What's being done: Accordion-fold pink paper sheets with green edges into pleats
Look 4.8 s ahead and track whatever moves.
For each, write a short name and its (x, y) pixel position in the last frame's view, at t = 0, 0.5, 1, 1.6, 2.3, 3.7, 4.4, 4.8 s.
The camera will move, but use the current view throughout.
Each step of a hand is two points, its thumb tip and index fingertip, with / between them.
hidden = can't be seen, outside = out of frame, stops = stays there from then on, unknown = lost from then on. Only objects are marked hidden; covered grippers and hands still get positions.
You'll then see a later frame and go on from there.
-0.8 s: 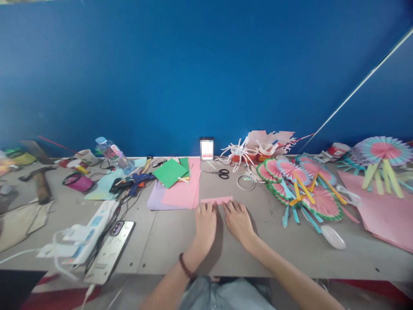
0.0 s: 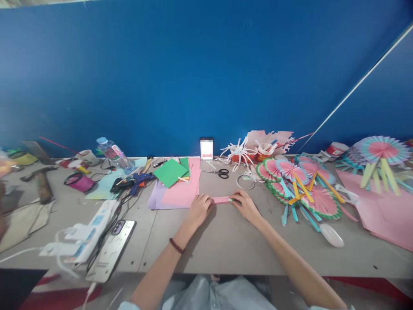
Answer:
left hand: (213, 205)/(213, 204) (224, 201)/(224, 204) (224, 202)/(225, 204) (221, 207)/(225, 206) (222, 217)/(223, 203) (214, 215)/(217, 204) (213, 218)/(216, 205) (215, 220)/(216, 204)
right hand: (232, 200)/(229, 199) (233, 200)/(229, 200) (236, 202)/(230, 201) (237, 211)/(228, 202) (237, 212)/(228, 204) (231, 215)/(225, 204) stops

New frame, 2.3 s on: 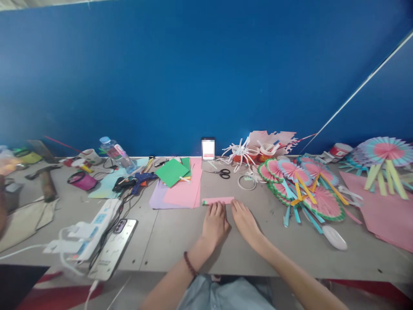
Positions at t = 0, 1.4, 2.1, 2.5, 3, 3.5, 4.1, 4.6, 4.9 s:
left hand: (223, 218)/(225, 203) (216, 215)/(219, 204) (215, 218)/(218, 205) (217, 220)/(217, 204) (215, 220)/(217, 205) (210, 213)/(214, 208) (206, 206)/(210, 206) (207, 204)/(209, 207) (205, 203)/(210, 204)
right hand: (239, 213)/(230, 204) (232, 215)/(227, 205) (232, 215)/(226, 205) (231, 215)/(225, 205) (231, 215)/(224, 204) (231, 214)/(224, 205) (228, 204)/(226, 204) (230, 203)/(228, 204) (234, 201)/(230, 202)

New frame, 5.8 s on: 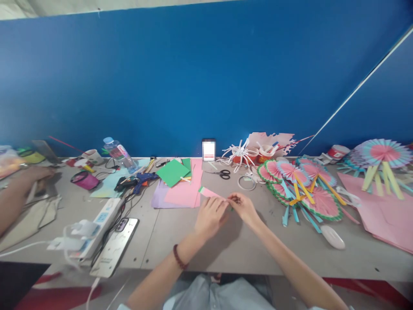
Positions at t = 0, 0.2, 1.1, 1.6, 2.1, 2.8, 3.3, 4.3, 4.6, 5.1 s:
pleated pink paper with green edges: (216, 197) (216, 201) (218, 205) (222, 212) (221, 203) stops
left hand: (226, 211)/(228, 204) (228, 213)/(229, 202) (206, 198)/(204, 199) (210, 211)/(211, 204) (211, 205)/(214, 206) (210, 202)/(213, 204) (211, 203)/(213, 206) (210, 206)/(212, 205) (210, 205)/(211, 204) (204, 203)/(209, 205)
right hand: (228, 200)/(227, 200) (227, 199)/(226, 204) (231, 208)/(229, 210) (232, 209)/(231, 210) (232, 204)/(229, 207) stops

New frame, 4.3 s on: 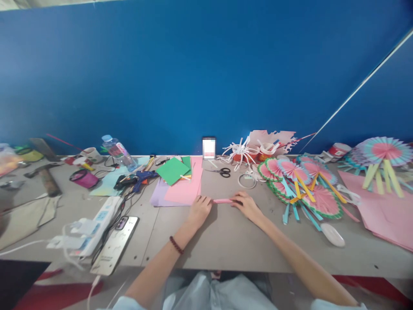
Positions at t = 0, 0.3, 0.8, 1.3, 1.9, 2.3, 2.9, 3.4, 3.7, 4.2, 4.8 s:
left hand: (210, 204)/(212, 203) (210, 203)/(211, 203) (204, 202)/(209, 204) (205, 202)/(211, 203) (209, 204)/(211, 207) (210, 215)/(214, 209) (220, 216)/(217, 203) (221, 217)/(221, 203) (222, 216)/(221, 202) (217, 218)/(218, 204) (212, 203)/(215, 203)
right hand: (232, 201)/(229, 201) (231, 200)/(229, 200) (232, 200)/(229, 202) (236, 202)/(231, 203) (233, 202)/(231, 203) (236, 208)/(228, 201) (229, 214)/(225, 203) (229, 215)/(222, 202) (229, 215)/(222, 203) (229, 215)/(223, 202) (228, 208)/(223, 201)

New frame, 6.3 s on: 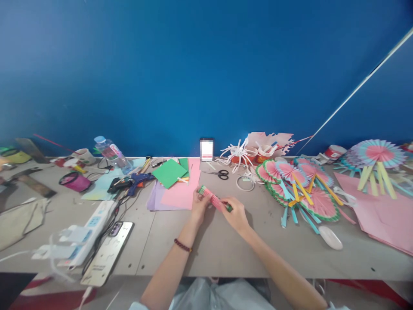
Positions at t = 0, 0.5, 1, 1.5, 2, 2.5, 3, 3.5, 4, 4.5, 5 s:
pleated pink paper with green edges: (215, 201) (217, 209) (218, 204) (222, 207) (223, 211) (230, 207) (234, 205) (234, 196) (215, 198) (218, 204) (224, 211)
left hand: (212, 194)/(203, 187) (220, 199)/(218, 196) (218, 198)/(215, 192) (226, 205)/(223, 203) (228, 209)/(228, 206) (231, 214)/(232, 209) (232, 221)/(235, 207) (226, 204)/(223, 196) (216, 196)/(219, 201) (222, 202)/(223, 205) (229, 209)/(229, 212)
right hand: (223, 202)/(220, 205) (219, 206)/(218, 205) (224, 199)/(221, 201) (222, 202)/(223, 200) (232, 193)/(228, 198) (240, 190)/(235, 192) (243, 188)/(239, 192) (247, 189)/(242, 188) (215, 218)/(209, 212) (222, 200)/(221, 197) (231, 193)/(229, 198)

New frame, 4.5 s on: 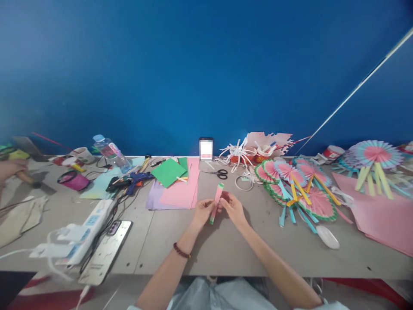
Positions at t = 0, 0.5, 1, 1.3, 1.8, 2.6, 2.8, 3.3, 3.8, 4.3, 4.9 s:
pleated pink paper with green edges: (216, 203) (223, 210) (224, 201) (225, 199) (223, 197) (218, 203) (220, 206) stops
left hand: (220, 201)/(221, 204) (227, 208)/(228, 211) (224, 206)/(225, 201) (221, 205)/(222, 201) (217, 202)/(219, 196) (221, 205)/(224, 199) (224, 209)/(226, 203) (224, 212)/(226, 213) (225, 210)/(227, 207) stops
right hand: (220, 200)/(220, 197) (230, 193)/(227, 197) (229, 193)/(226, 198) (229, 193)/(226, 200) (225, 200)/(225, 194) (222, 210)/(224, 196) (221, 213)/(221, 199) (219, 214)/(217, 207) (222, 212)/(219, 204) stops

